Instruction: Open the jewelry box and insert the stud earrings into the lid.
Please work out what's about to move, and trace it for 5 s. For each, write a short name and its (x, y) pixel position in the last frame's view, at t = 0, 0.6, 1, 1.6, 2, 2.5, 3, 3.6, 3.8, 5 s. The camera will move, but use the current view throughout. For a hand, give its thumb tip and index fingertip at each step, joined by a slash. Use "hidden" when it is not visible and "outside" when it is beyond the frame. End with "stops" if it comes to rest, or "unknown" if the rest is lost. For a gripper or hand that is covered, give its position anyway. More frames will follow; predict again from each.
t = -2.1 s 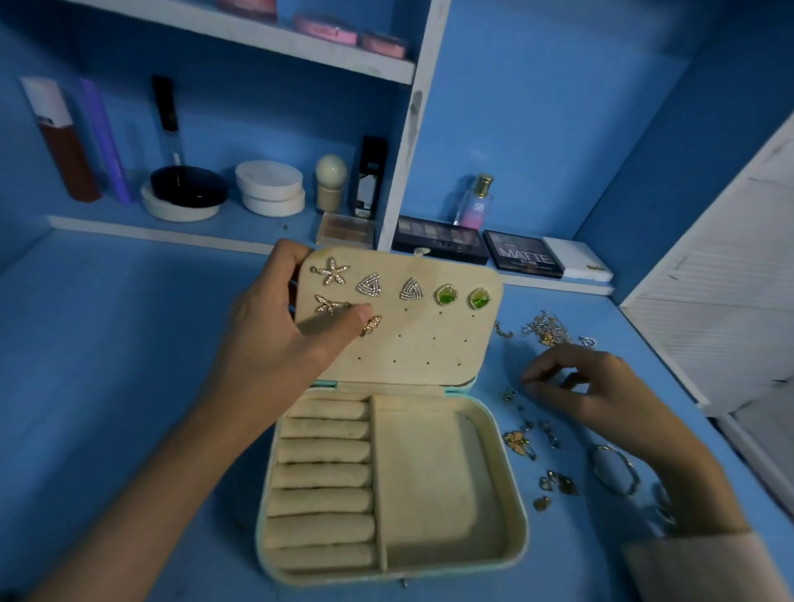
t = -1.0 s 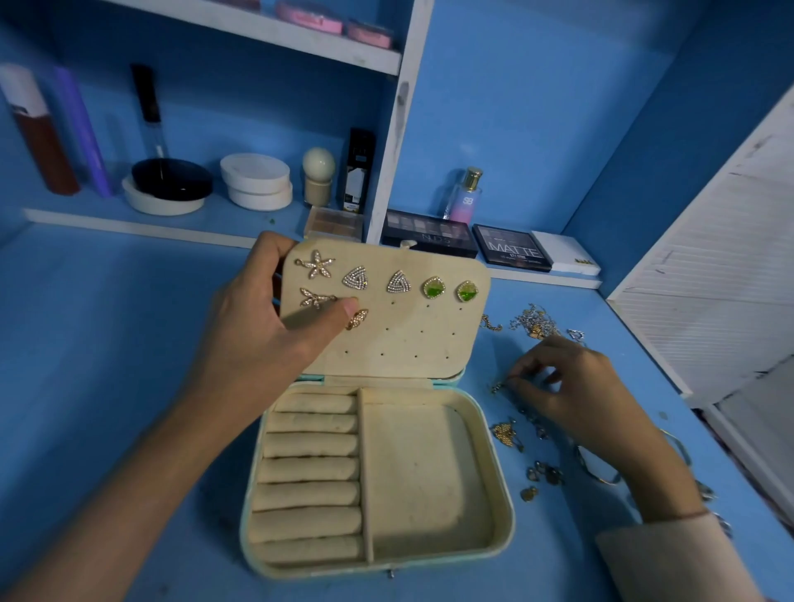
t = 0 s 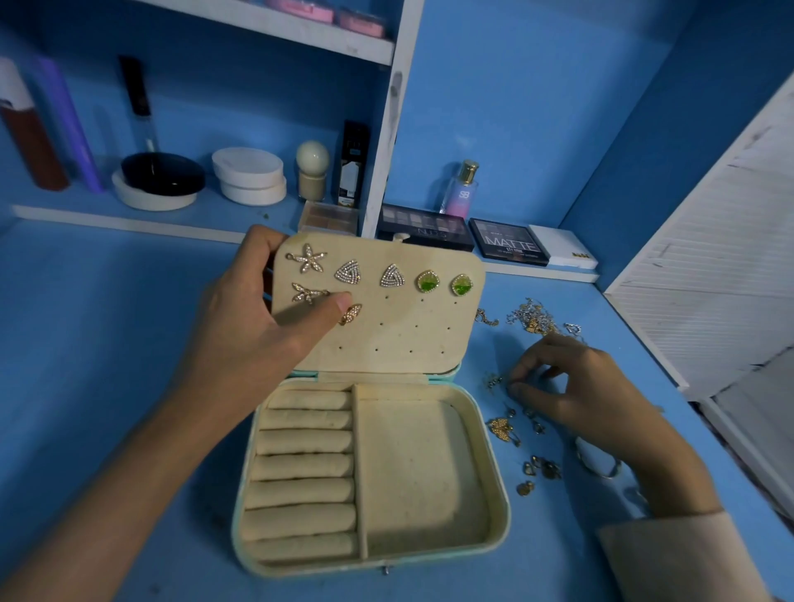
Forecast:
cream earring panel of jewelry box lid: (377, 304) (377, 305) (377, 305) (384, 330) (391, 387) (394, 393) (396, 393) (393, 393) (394, 392) (395, 386)
small gold earring back: hidden (519, 370) (519, 358) (513, 294) (374, 315) (338, 368) (336, 374) (340, 378) (341, 378) (346, 375)
left hand: (357, 301)/(320, 269) (368, 303)/(321, 268) (355, 300)/(319, 269) (353, 332)/(307, 307) (314, 380)/(281, 372) (308, 371)/(281, 384) (317, 380)/(285, 384) (310, 373)/(282, 383) (310, 373)/(282, 383) (302, 365)/(283, 378)
right hand: (508, 389)/(508, 389) (522, 376)/(522, 379) (531, 371)/(515, 361) (510, 302)/(518, 287) (392, 336)/(378, 300) (355, 381)/(335, 344) (348, 389)/(334, 352) (352, 387)/(297, 333) (353, 389)/(282, 311) (360, 375)/(275, 321)

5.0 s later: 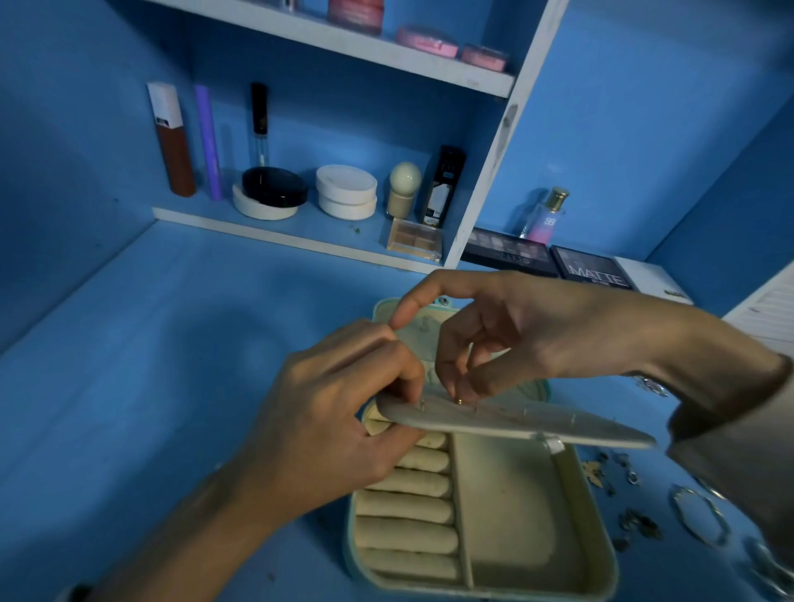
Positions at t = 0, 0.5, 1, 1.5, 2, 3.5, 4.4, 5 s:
cream earring panel of jewelry box lid: (509, 417) (509, 404) (502, 351) (487, 337) stops
gold butterfly earring: (592, 472) (592, 472) (592, 472) (592, 472) (592, 472) (592, 472) (604, 432) (534, 388)
left hand: (415, 384)/(397, 394) (446, 385)/(399, 383) (480, 346)/(423, 323) (429, 310)/(432, 288) (432, 313)/(429, 285) (428, 317)/(430, 287) (430, 316)/(436, 289) (432, 315)/(438, 284)
right hand: (468, 401)/(394, 338) (505, 349)/(479, 319) (671, 311)/(552, 331) (611, 401)/(596, 388) (619, 475)/(619, 481) (609, 478)/(611, 475) (623, 442)/(624, 442) (544, 387)/(532, 368)

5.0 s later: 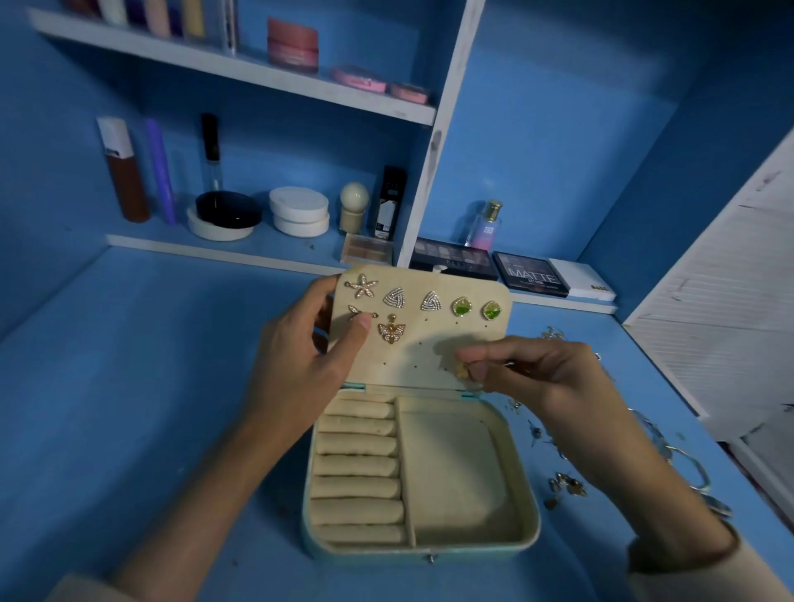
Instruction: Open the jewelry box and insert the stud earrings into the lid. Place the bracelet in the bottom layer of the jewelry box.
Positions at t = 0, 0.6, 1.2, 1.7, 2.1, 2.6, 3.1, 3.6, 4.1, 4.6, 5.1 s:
cream earring panel of jewelry box lid: (419, 328) (417, 328) (416, 329) (416, 329) (416, 330) (419, 331) (421, 337) (422, 342) (420, 344) (413, 377) (414, 391)
gold butterfly earring: (463, 371) (445, 366) (426, 360) (420, 336) (422, 338) (425, 337) (427, 346) (427, 350) (426, 353) (425, 389) hidden
left hand: (371, 315)/(374, 288) (369, 315)/(373, 287) (371, 314)/(373, 288) (371, 313)/(374, 288) (373, 314)/(374, 288) (371, 312)/(375, 298) (354, 296)/(358, 333) (371, 312)/(361, 334) (336, 290)/(346, 302) (425, 487)/(444, 407) (412, 461)/(450, 411)
right hand: (472, 370)/(458, 354) (446, 376)/(438, 356) (430, 362)/(430, 356) (425, 330)/(423, 333) (428, 328)/(426, 322) (431, 324)/(447, 249) (430, 332)/(433, 287) (435, 337)/(440, 294) (436, 340)/(442, 298) (447, 373)/(454, 351) (448, 394)/(452, 366)

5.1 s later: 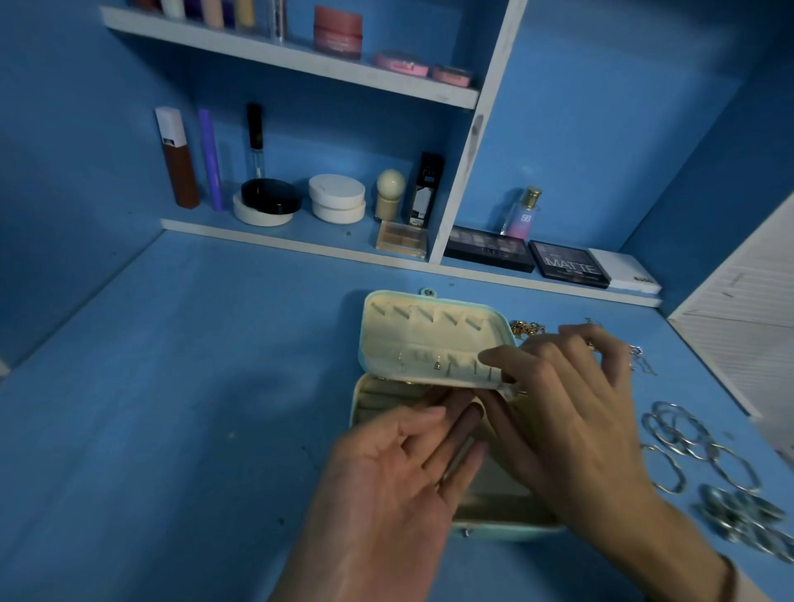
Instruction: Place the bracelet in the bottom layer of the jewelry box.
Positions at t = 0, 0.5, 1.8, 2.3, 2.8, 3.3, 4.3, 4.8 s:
cream earring panel of jewelry box lid: (453, 372) (462, 381) (477, 387) (476, 387) (471, 387) (469, 388) (466, 395) (465, 395)
tiny earring back: hidden hidden (562, 388) (572, 364) (478, 370) (472, 371) (477, 380) (472, 387)
left hand: (453, 436)/(490, 392) (486, 442)/(480, 373) (488, 494)/(469, 389) (487, 490)/(470, 389) (484, 482)/(469, 385) (487, 482)/(470, 386) (476, 490)/(464, 390) (476, 480)/(463, 385)
right hand: (487, 377)/(493, 348) (512, 417)/(495, 363) (566, 393)/(558, 385) (572, 362)/(573, 364) (481, 371)/(474, 372) (474, 369)/(469, 373) (481, 384)/(475, 383) (472, 385)/(464, 387)

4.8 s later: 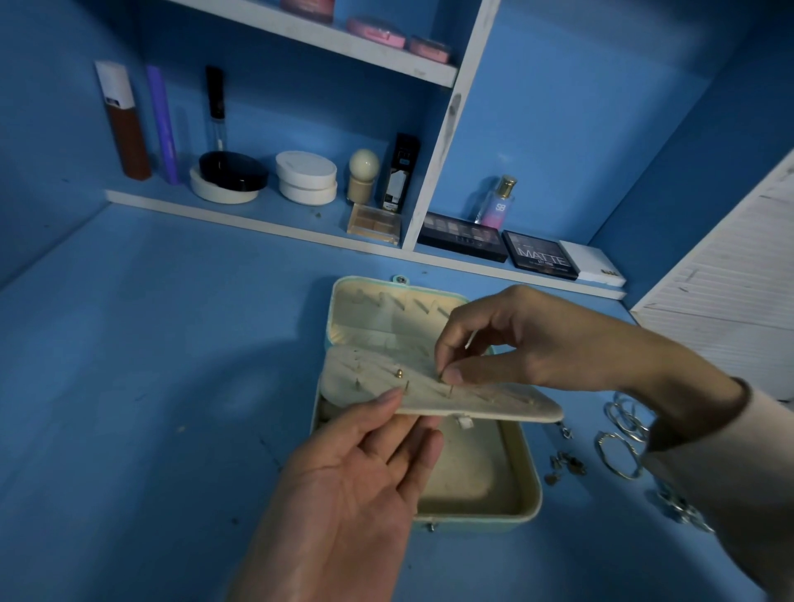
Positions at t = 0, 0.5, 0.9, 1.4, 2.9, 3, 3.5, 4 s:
cream earring panel of jewelry box lid: (434, 386) (432, 389) (436, 377) (441, 370) (444, 366) (443, 367) (444, 371) (446, 363)
tiny earring back: (442, 377) (436, 379) (437, 358) stops
left hand: (443, 480)/(433, 375) (440, 417)/(428, 371) (412, 393)/(431, 350) (448, 459)/(453, 400) (350, 360)/(395, 358) (350, 357)/(388, 355) (348, 362)/(389, 365) (351, 356)/(393, 359)
right hand: (443, 375)/(434, 377) (439, 370)/(434, 383) (477, 402)/(460, 363) (475, 404)/(478, 378) (365, 337)/(353, 339) (362, 340)/(353, 342) (364, 352)/(354, 352) (377, 335)/(364, 336)

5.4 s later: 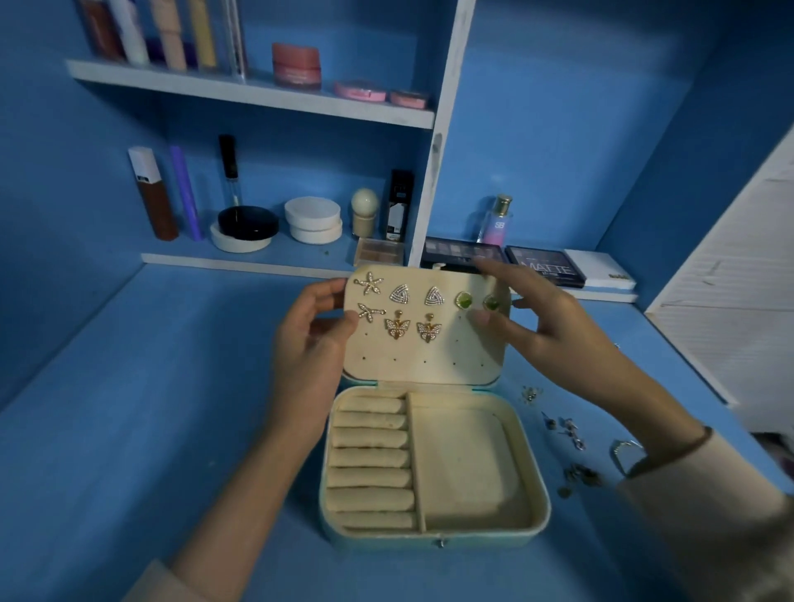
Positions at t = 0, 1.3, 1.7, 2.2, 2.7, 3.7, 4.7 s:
small gold drop stud earring: (589, 477) (589, 477) (589, 477) (588, 452) (588, 421) (461, 330) (460, 320)
right hand: (475, 309)/(469, 259) (601, 451)/(590, 451) (596, 482)/(586, 466) (594, 456)/(594, 455) (597, 427)/(584, 422) (470, 331)/(470, 332) (522, 325)/(520, 320)

